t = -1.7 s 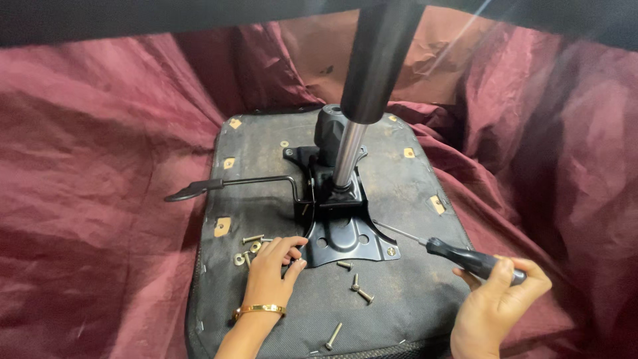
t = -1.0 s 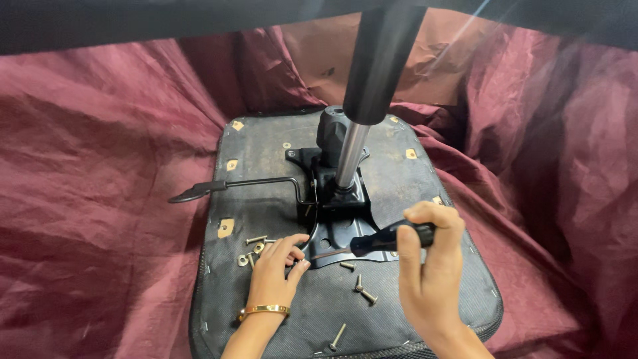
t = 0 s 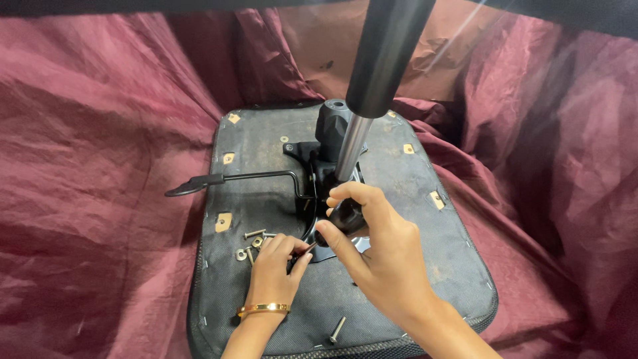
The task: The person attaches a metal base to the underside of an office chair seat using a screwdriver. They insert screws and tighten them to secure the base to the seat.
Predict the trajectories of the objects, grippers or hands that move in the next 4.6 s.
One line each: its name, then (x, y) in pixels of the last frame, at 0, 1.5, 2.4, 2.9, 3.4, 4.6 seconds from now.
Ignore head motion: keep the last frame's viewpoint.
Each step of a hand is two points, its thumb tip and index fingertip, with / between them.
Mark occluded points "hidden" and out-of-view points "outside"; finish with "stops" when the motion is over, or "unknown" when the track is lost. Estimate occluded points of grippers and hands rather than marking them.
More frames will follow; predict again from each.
black-handled screwdriver: (337, 221) (316, 205) (305, 207) (310, 205) (308, 205) (305, 209)
right hand: (321, 225)/(336, 193) (294, 213)/(296, 174) (306, 199)/(294, 152) (304, 181)/(313, 148) (314, 193)/(296, 150) (301, 185)/(297, 140)

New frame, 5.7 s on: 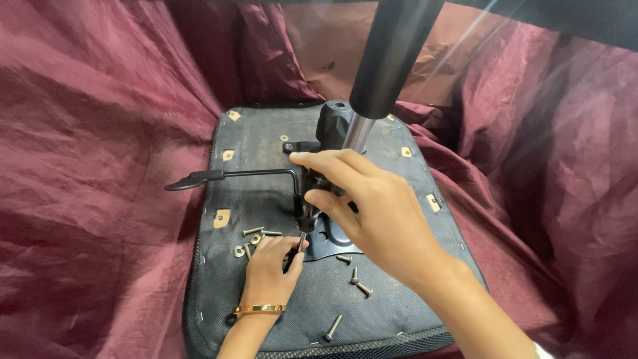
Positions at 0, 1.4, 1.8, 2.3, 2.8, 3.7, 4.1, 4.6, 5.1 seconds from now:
black-handled screwdriver: (309, 209) (309, 189) (313, 189) (341, 197) (327, 190) (331, 196) (330, 206) (338, 198) (351, 186)
left hand: (301, 254)/(303, 244) (330, 191)/(328, 204) (339, 193)/(313, 187) (359, 204)/(356, 197) (348, 196)/(329, 189) (362, 190)/(345, 182) (370, 200)/(343, 188) (366, 213)/(358, 207) (358, 214)/(362, 193)
right hand: (308, 201)/(299, 156) (289, 204)/(300, 162) (306, 206)/(306, 162) (312, 205)/(324, 175) (312, 197)/(311, 180) (320, 211)/(322, 172) (341, 206)/(326, 177) (323, 216)/(313, 169) (333, 194)/(335, 168)

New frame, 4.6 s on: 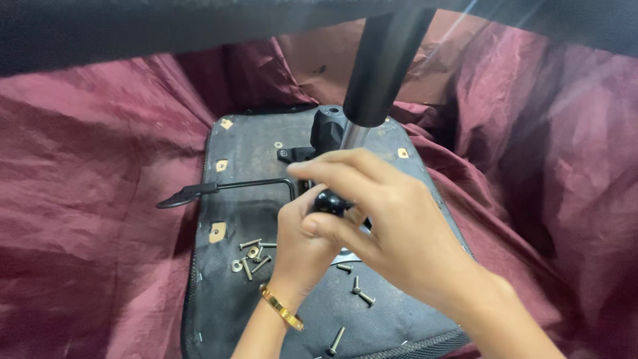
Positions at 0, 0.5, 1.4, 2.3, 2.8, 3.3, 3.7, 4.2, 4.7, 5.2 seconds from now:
black-handled screwdriver: (328, 204) (341, 191) (327, 198) (329, 214) (333, 214) (332, 211) (327, 208) (314, 214) (312, 208) (322, 201)
left hand: (357, 218)/(349, 212) (350, 219)/(353, 198) (332, 222)/(338, 196) (344, 228)/(335, 195) (344, 226)/(331, 189) (343, 222)/(333, 189) (342, 223)/(336, 196) (340, 217)/(335, 193) (344, 205)/(336, 181) (352, 201)/(337, 185)
right hand: (312, 224)/(300, 177) (323, 201)/(324, 174) (323, 208)/(327, 168) (325, 199)/(344, 175) (324, 203)/(349, 172) (330, 197)/(341, 166) (326, 196)/(326, 173) (329, 214)/(305, 187) (318, 226)/(303, 187) (312, 209)/(319, 180)

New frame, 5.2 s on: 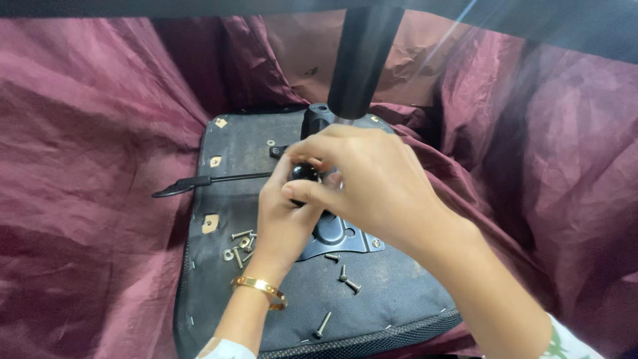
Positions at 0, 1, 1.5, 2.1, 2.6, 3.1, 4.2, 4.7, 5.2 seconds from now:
black-handled screwdriver: (302, 182) (307, 186) (304, 192) (291, 188) (294, 188) (305, 187) (294, 203) (294, 204) (297, 193)
left hand: (333, 183)/(319, 168) (341, 196)/(324, 171) (336, 198)/(322, 169) (310, 198)/(299, 150) (313, 198)/(309, 167) (327, 210)/(323, 174) (330, 210)/(320, 189) (331, 198)/(325, 196) (328, 196)/(319, 194)
right hand: (289, 187)/(297, 160) (296, 192)/(306, 169) (305, 202)/(299, 176) (300, 195)/(284, 164) (290, 198)/(283, 160) (289, 197)/(301, 166) (295, 208)/(280, 182) (301, 208)/(278, 172) (282, 210)/(293, 179)

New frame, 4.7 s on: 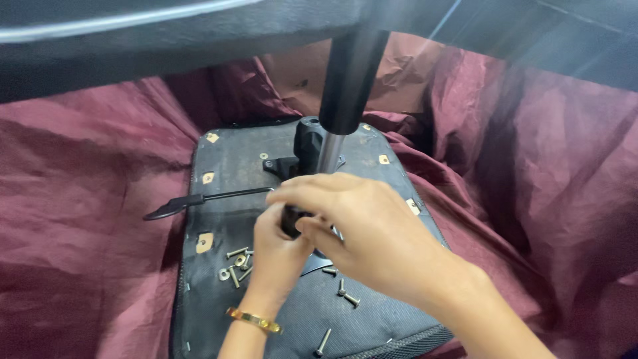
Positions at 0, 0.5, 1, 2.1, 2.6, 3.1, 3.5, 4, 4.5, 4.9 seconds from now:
black-handled screwdriver: (291, 221) (294, 210) (301, 207) (299, 208) (304, 205) (299, 202) (285, 225) (301, 205) (300, 203) (292, 216)
left hand: (327, 214)/(321, 211) (324, 211)/(315, 209) (335, 210)/(321, 193) (321, 214)/(312, 198) (333, 206)/(317, 204) (332, 207)/(310, 203) (324, 216)/(315, 220) (331, 204)/(323, 197) (329, 207)/(317, 210) (324, 213)/(316, 198)
right hand: (298, 228)/(276, 192) (280, 228)/(290, 197) (296, 215)/(291, 189) (304, 210)/(293, 174) (297, 210)/(299, 175) (286, 214)/(294, 184) (293, 233)/(263, 200) (291, 220)/(289, 183) (282, 217)/(306, 183) (302, 220)/(277, 188)

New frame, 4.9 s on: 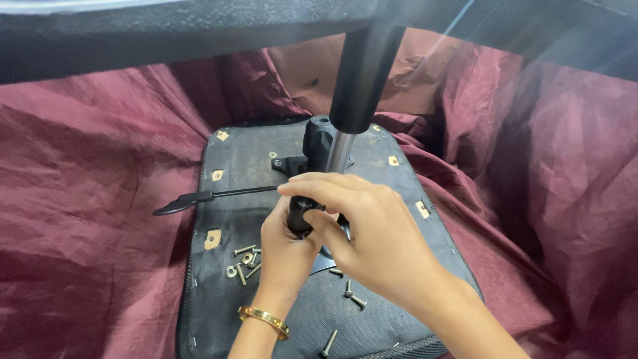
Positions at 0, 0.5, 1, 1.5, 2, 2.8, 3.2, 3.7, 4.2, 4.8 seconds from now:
black-handled screwdriver: (300, 215) (308, 211) (314, 205) (305, 209) (300, 216) (314, 204) (295, 225) (311, 214) (307, 203) (329, 226)
left hand: (331, 214)/(323, 198) (333, 214)/(327, 207) (343, 208)/(322, 192) (336, 208)/(316, 196) (331, 213)/(317, 196) (346, 218)/(325, 205) (331, 223)/(326, 225) (340, 214)/(332, 217) (331, 216)/(323, 210) (307, 249)/(310, 218)
right hand: (312, 220)/(288, 187) (313, 217)/(299, 179) (299, 220)/(305, 190) (298, 229)/(293, 193) (303, 226)/(292, 192) (305, 222)/(308, 189) (314, 250)/(284, 203) (292, 234)/(301, 184) (302, 213)/(329, 180) (345, 210)/(340, 198)

